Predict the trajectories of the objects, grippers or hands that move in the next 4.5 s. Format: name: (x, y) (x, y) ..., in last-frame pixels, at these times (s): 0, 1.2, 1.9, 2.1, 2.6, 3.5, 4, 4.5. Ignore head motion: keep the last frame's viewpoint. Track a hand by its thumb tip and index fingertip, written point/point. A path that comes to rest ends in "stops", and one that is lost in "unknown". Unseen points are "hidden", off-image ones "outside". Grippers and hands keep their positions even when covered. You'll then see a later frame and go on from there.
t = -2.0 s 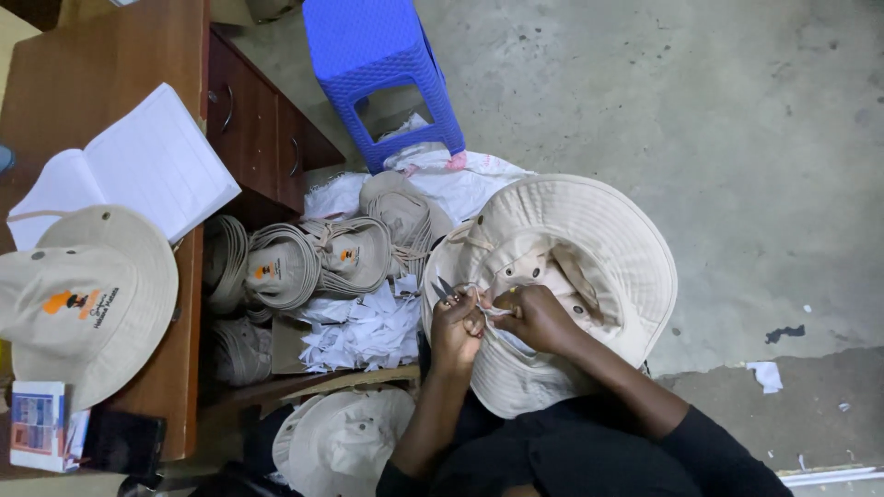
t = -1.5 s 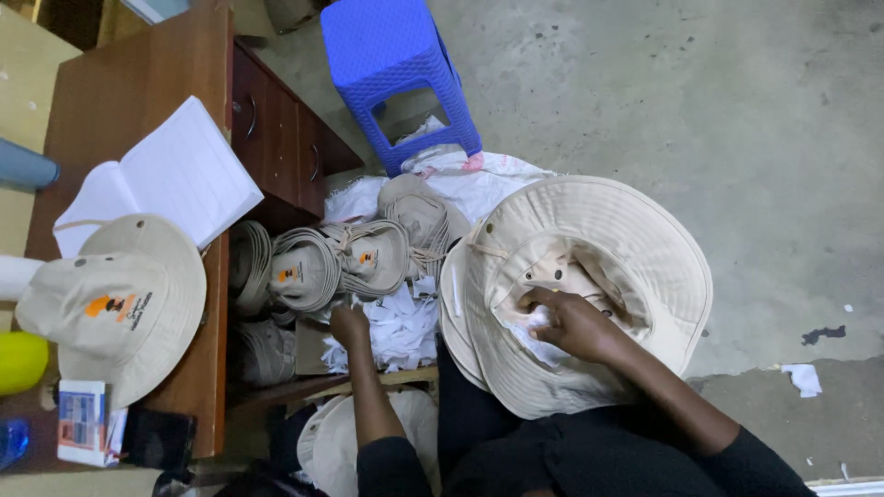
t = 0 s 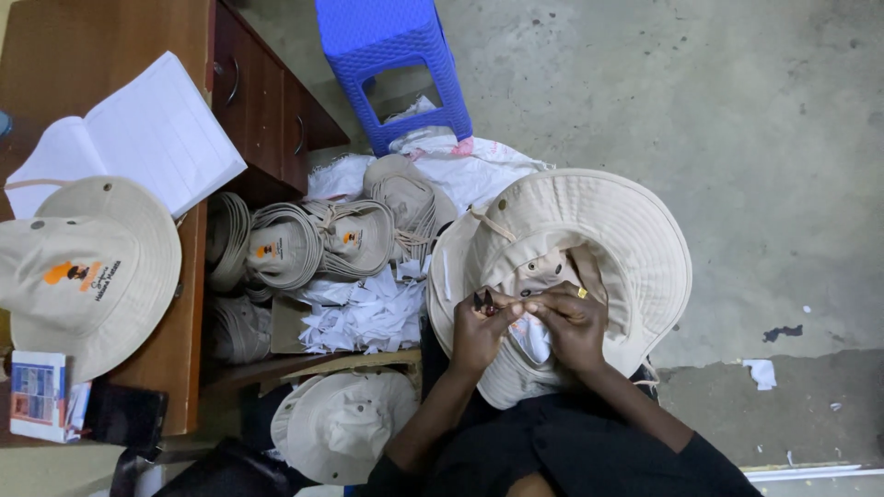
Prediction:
beige wide-brim hat: (569, 283) (581, 283) (579, 287) (583, 294) (589, 286) (589, 296) (562, 267) (560, 274)
small black thread snips: (482, 300) (518, 313) (501, 290) (507, 294) (492, 290) (420, 291) (378, 291) (444, 291)
white backing paper piece: (532, 333) (535, 333) (527, 334) (528, 336) (553, 302) (331, 305) hidden hidden
left hand: (527, 303)/(518, 303) (531, 307)/(532, 304) (540, 307)/(536, 310) (530, 295)/(528, 301) (526, 299)/(530, 276) (349, 304)/(337, 302) (395, 282)/(383, 263) (478, 293)/(475, 294)
right hand: (525, 306)/(527, 301) (547, 316)/(552, 309) (539, 330)/(537, 325) (536, 348)/(534, 359) (580, 283)/(569, 268) (528, 325)/(532, 304) (500, 277)/(505, 271) (526, 264)/(519, 260)

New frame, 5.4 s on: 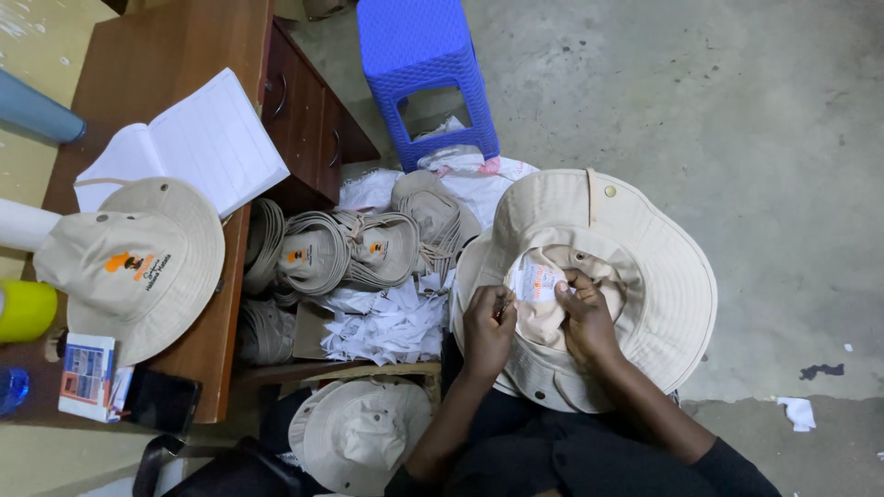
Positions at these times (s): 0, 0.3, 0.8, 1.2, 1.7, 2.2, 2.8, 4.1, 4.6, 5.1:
small black thread snips: (500, 306) (482, 298) (489, 297) (490, 300) (490, 293) (474, 282) (480, 293) (508, 298) (508, 295) (510, 291)
small white backing paper scrap: hidden hidden hidden hidden hidden hidden (532, 282) (522, 269) stops
right hand: (557, 280)/(551, 275) (558, 282)/(556, 270) (517, 302)/(551, 261) (522, 290)/(546, 276) (514, 282)/(520, 285) (521, 290)/(519, 290) (539, 286)/(537, 289) (521, 279)/(521, 282) stops

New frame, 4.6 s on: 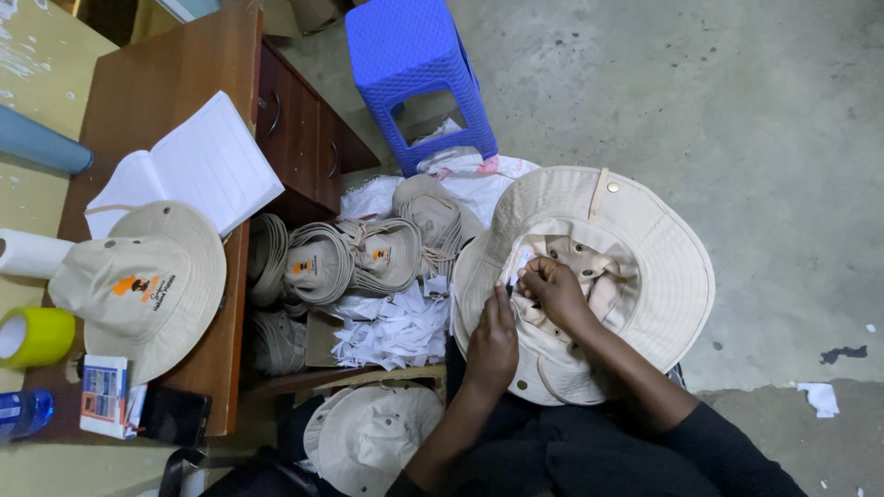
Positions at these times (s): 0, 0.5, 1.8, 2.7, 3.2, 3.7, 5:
small black thread snips: (506, 293) (506, 288) (508, 291) (511, 279) (512, 277) (512, 275) (499, 265)
small white backing paper scrap: (524, 266) (520, 263) (522, 265) (523, 266) (524, 264) (525, 265) (547, 274)
left hand: (510, 309)/(500, 282) (511, 307)/(497, 283) (511, 308)/(501, 282) (514, 293)/(504, 274) (517, 288)/(504, 270) (518, 287)/(504, 265) (504, 274)/(501, 267)
right hand: (519, 275)/(518, 279) (521, 276)/(518, 279) (524, 276)/(522, 280) (522, 277)/(522, 282) (521, 277)/(521, 280) (523, 275)/(522, 279) (549, 276)/(551, 282)

